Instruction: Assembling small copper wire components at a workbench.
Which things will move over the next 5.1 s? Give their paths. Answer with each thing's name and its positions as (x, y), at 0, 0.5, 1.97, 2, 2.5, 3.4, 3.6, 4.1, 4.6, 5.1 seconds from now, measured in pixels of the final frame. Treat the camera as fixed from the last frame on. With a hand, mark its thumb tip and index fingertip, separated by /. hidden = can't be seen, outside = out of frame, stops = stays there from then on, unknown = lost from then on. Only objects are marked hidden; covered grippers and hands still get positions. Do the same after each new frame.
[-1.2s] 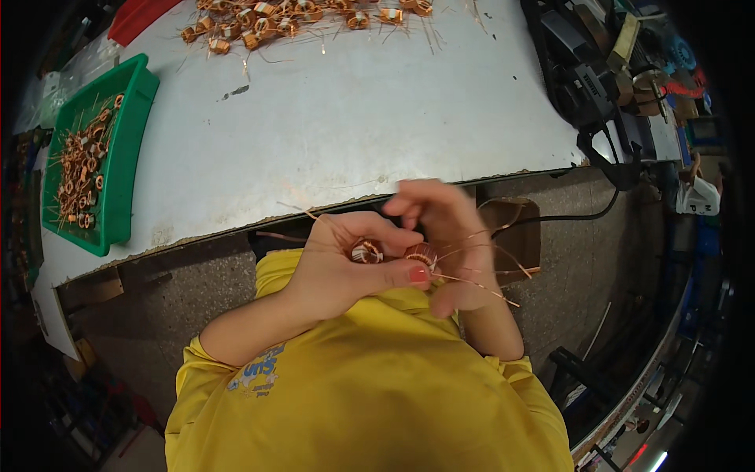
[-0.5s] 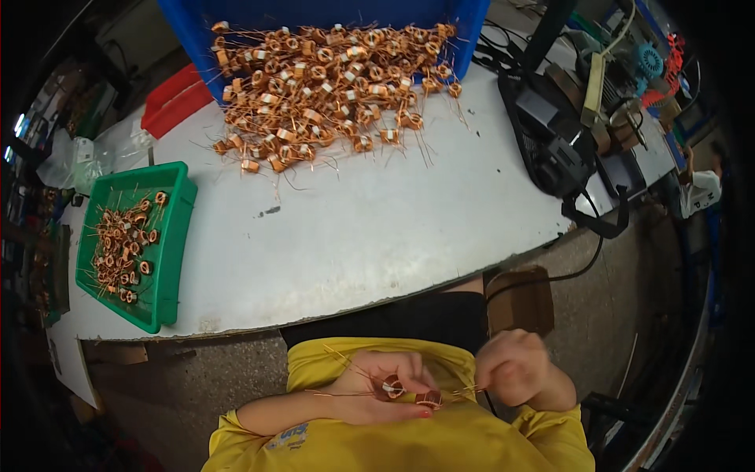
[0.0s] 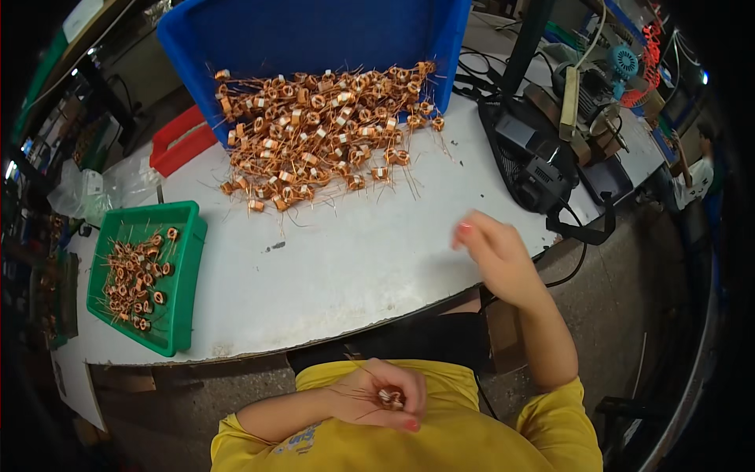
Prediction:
bunch of copper wire coils: (390, 398) (393, 379) (367, 332) (368, 334) (388, 343) (398, 349) (398, 352) (388, 352) (395, 359) (401, 360)
copper wire coil: hidden hidden (388, 327) (391, 327) (419, 340) (434, 349) (433, 351) (425, 350) (433, 353) (436, 361)
left hand: (410, 422)/(403, 419) (396, 354)/(385, 388) (377, 328)/(378, 305) (377, 328)/(377, 306) (405, 342)/(417, 317) (421, 355)/(430, 335) (423, 360)/(432, 342) (419, 359)/(415, 342) (437, 369)/(428, 353) (432, 371)/(431, 357)
right hand: (469, 228)/(464, 244) (396, 123)/(404, 112) (420, 324)/(420, 317) (425, 320)/(423, 315) (416, 366)/(418, 309) (417, 387)/(424, 291) (429, 391)/(436, 286) (432, 382)/(432, 294) (485, 344)/(484, 337) (457, 385)/(470, 408)

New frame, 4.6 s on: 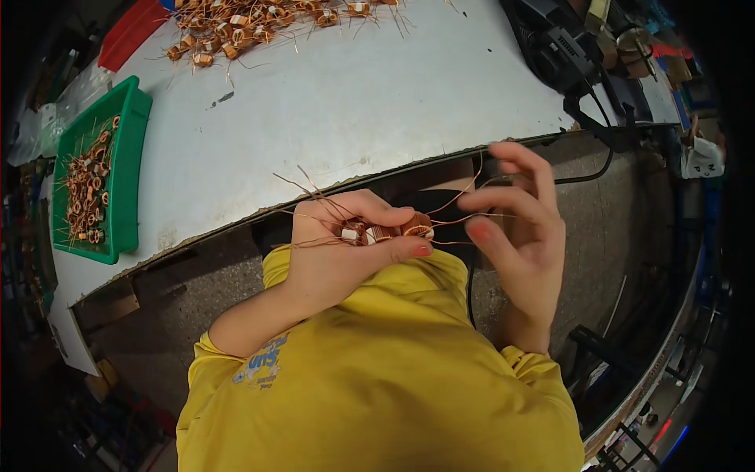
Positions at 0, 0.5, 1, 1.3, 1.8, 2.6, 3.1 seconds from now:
bunch of copper wire coils: (363, 234) (375, 237) (384, 254) (384, 258) (381, 242) (402, 255) (389, 285)
copper wire coil: (418, 228) (421, 241) (433, 264) (431, 265) (421, 242) (430, 255) (445, 294)
left hand: (422, 252)/(410, 227) (415, 255)/(414, 235) (423, 279)/(422, 254) (423, 276)/(428, 251) (416, 257)/(420, 231) (441, 274)/(441, 260) (418, 300)/(415, 284)
right hand: (493, 222)/(489, 213) (450, 279)/(473, 322) (481, 285)/(501, 264) (484, 256)/(481, 250) (475, 272)/(475, 264) (443, 246)/(424, 244) (548, 225)/(525, 212)

